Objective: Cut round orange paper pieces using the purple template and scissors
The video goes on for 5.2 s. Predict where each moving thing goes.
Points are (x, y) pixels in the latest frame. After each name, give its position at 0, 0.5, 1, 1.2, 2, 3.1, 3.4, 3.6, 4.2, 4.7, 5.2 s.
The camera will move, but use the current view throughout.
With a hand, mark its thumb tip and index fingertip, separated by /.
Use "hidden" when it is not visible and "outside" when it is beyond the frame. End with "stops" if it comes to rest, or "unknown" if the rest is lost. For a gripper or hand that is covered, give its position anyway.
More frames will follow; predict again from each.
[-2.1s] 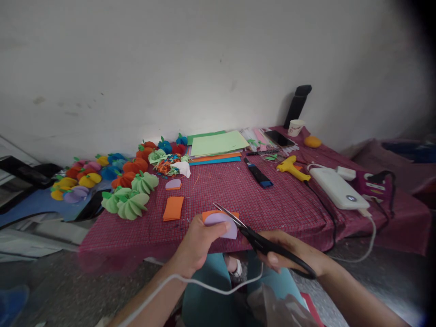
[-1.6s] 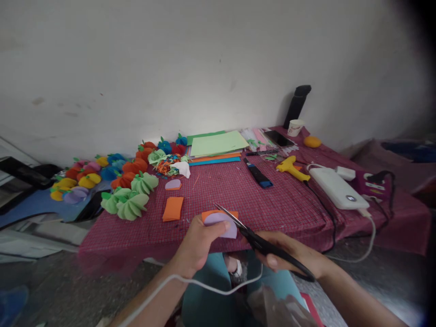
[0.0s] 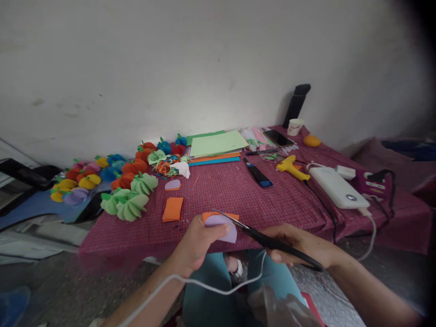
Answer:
black-handled scissors: (267, 241) (267, 238) (263, 237) (264, 237) (261, 228) (284, 196) (234, 195) (228, 196) (242, 182) (241, 184) (250, 189)
purple rounded paper template: (223, 226) (223, 225) (224, 225) (225, 226) (223, 218) (219, 214) (225, 214) (228, 216) (227, 201) (222, 197) (211, 196)
orange paper piece: (220, 217) (220, 216) (221, 215) (222, 216) (221, 209) (220, 206) (220, 204) (221, 205) (226, 190) (222, 186) (215, 187)
left hand: (231, 229)/(231, 227) (231, 226)/(232, 225) (232, 228)/(236, 224) (233, 229)/(237, 223) (232, 220)/(235, 215) (224, 216)/(226, 214) (232, 217)/(233, 219) (231, 220)/(230, 223) (231, 208)/(232, 198) (227, 195)/(228, 190) (217, 193)/(215, 190)
right hand: (273, 258)/(268, 261) (272, 253)/(270, 257) (268, 253)/(254, 250) (269, 252)/(256, 252) (265, 238)/(253, 239) (273, 216)/(265, 197) (230, 210)/(228, 193) (229, 211)/(224, 197) (234, 200)/(234, 184) (228, 198)/(233, 181) (241, 201)/(236, 190)

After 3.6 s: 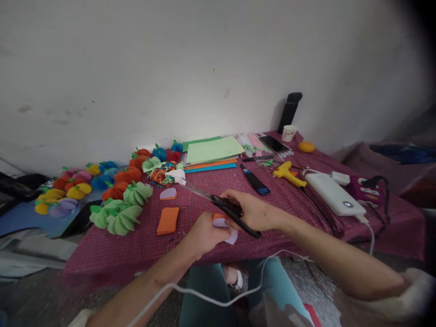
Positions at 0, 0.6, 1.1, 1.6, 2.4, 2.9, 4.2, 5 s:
black-handled scissors: (226, 207) (241, 193) (240, 194) (249, 199) (253, 247) (248, 243) stops
purple rounded paper template: (226, 229) (225, 212) (220, 209) (209, 207) (199, 204) (209, 212) (215, 217) (216, 218)
orange paper piece: (219, 217) (224, 201) (220, 197) (212, 197) (201, 194) (206, 198) (212, 201) (211, 201)
left hand: (230, 233)/(229, 236) (230, 220)/(231, 209) (225, 206)/(226, 200) (215, 205)/(213, 201) (205, 201)/(201, 196) (214, 206)/(212, 204) (220, 209)/(218, 210) (220, 210)/(217, 208)
right hand: (227, 224)/(222, 208) (232, 212)/(232, 195) (227, 210)/(231, 191) (240, 213)/(235, 201) (252, 261)/(240, 257) (243, 258)/(233, 249) (239, 255)/(233, 247) (241, 256)/(241, 256)

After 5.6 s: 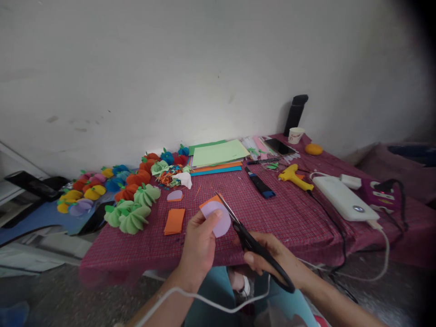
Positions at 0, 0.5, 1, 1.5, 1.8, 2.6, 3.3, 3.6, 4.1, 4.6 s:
black-handled scissors: (253, 244) (256, 245) (257, 248) (256, 246) (256, 246) (258, 245) (262, 246) (265, 248) (262, 241) (258, 236)
purple rounded paper template: (217, 218) (217, 220) (219, 224) (220, 225) (220, 225) (220, 226) (219, 229) (220, 231) (217, 226) (219, 226)
orange paper piece: (214, 203) (216, 204) (218, 207) (219, 207) (219, 207) (219, 208) (220, 212) stops
left hand: (223, 213)/(221, 210) (223, 216)/(221, 213) (226, 220)/(225, 217) (227, 220)/(226, 219) (226, 221)/(226, 219) (227, 222)/(227, 219) (228, 225)/(227, 223) stops
right hand: (245, 258)/(247, 258) (249, 261)/(244, 254) (253, 265)/(242, 252) (252, 263)/(243, 253) (252, 264)/(244, 254) (255, 264)/(246, 254) (262, 268)/(264, 268) (265, 269)/(262, 269) (262, 259)/(263, 259) (259, 252)/(247, 246)

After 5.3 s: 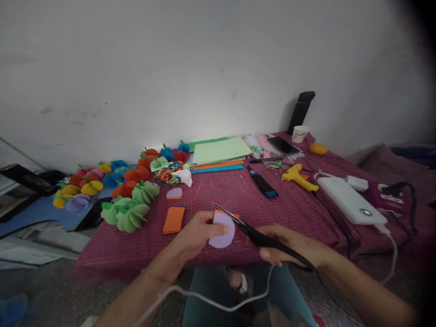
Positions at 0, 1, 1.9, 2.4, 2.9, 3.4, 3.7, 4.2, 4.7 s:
black-handled scissors: (262, 239) (262, 241) (267, 240) (272, 239) (270, 234) (261, 223) (252, 211) (239, 185) (224, 195)
purple rounded paper template: (222, 230) (223, 231) (224, 235) (223, 237) (222, 236) (218, 228) (215, 221) (211, 211) (210, 215)
curved orange paper scrap: hidden hidden (239, 223) (241, 225) (239, 223) (231, 210) (224, 200) (236, 215) (236, 215)
left hand: (232, 230)/(232, 227) (233, 231)/(233, 227) (233, 237)/(234, 234) (234, 241)/(235, 239) (232, 240)/(233, 239) (226, 230)/(227, 230) (222, 222)/(223, 222) (216, 206)/(216, 205) (214, 211)/(215, 208)
right hand: (261, 255)/(250, 249) (262, 259)/(256, 257) (271, 259)/(271, 259) (275, 258)/(278, 259) (275, 254)/(278, 253) (263, 239)/(268, 239) (252, 224)/(259, 227) (231, 200)/(231, 189) (214, 216)/(218, 197)

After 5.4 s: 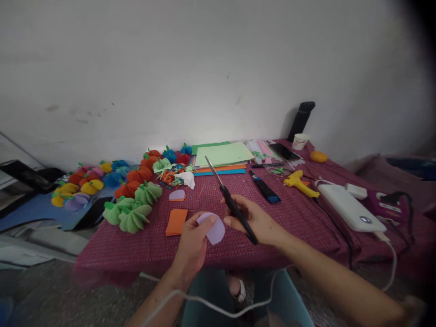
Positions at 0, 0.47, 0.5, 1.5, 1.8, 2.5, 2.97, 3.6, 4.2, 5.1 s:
black-handled scissors: (232, 203) (253, 239) (252, 239) (252, 230) (246, 204) (238, 193) stops
purple rounded paper template: (213, 227) (214, 231) (214, 231) (211, 228) (200, 224) (209, 214) (211, 205) (212, 204) (215, 201) (220, 193)
left hand: (216, 217)/(214, 220) (218, 218)/(215, 224) (218, 218)/(215, 224) (215, 216)/(212, 220) (203, 214)/(200, 215) (207, 209)/(209, 208) (206, 207)/(209, 206) (205, 204)/(211, 205) (215, 204)/(214, 202) (211, 203)/(209, 199)
right hand: (226, 227)/(223, 208) (255, 258)/(242, 248) (255, 258)/(242, 248) (249, 240)/(248, 240) (251, 211)/(250, 197) (213, 214)/(218, 216) (216, 204)/(218, 210) (218, 203)/(220, 209) (219, 202)/(221, 208) (221, 200)/(224, 202)

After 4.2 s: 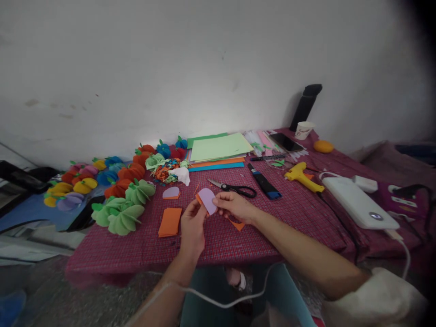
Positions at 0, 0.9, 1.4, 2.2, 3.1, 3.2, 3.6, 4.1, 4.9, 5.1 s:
purple rounded paper template: (208, 201) (213, 191) (220, 184) (214, 190) (214, 198) (215, 203) (219, 208) stops
orange paper piece: (200, 200) (200, 202) (148, 196) (160, 194) (193, 204) (176, 190) (156, 178) (154, 179) (172, 188) (172, 191)
purple rounded paper template: (171, 192) (171, 192) (171, 192) (171, 192) (171, 192) (171, 192) (171, 192) (168, 186) (199, 197) (199, 197)
left hand: (208, 203)/(207, 200) (204, 202)/(202, 197) (154, 198)/(153, 194) (159, 193)/(155, 187) (188, 198)/(191, 192) (173, 188)/(172, 180) (150, 180)/(143, 173) (148, 181)/(142, 175) (161, 188)/(155, 177) (159, 194)/(159, 179)
right hand: (212, 200)/(215, 206) (215, 198)/(219, 200) (218, 194)/(221, 194) (216, 192)/(221, 197) (216, 198)/(217, 196) (217, 201)/(217, 197) (186, 194)/(187, 194) (171, 189)/(170, 193) (175, 187)/(179, 189) (172, 188)/(177, 189)

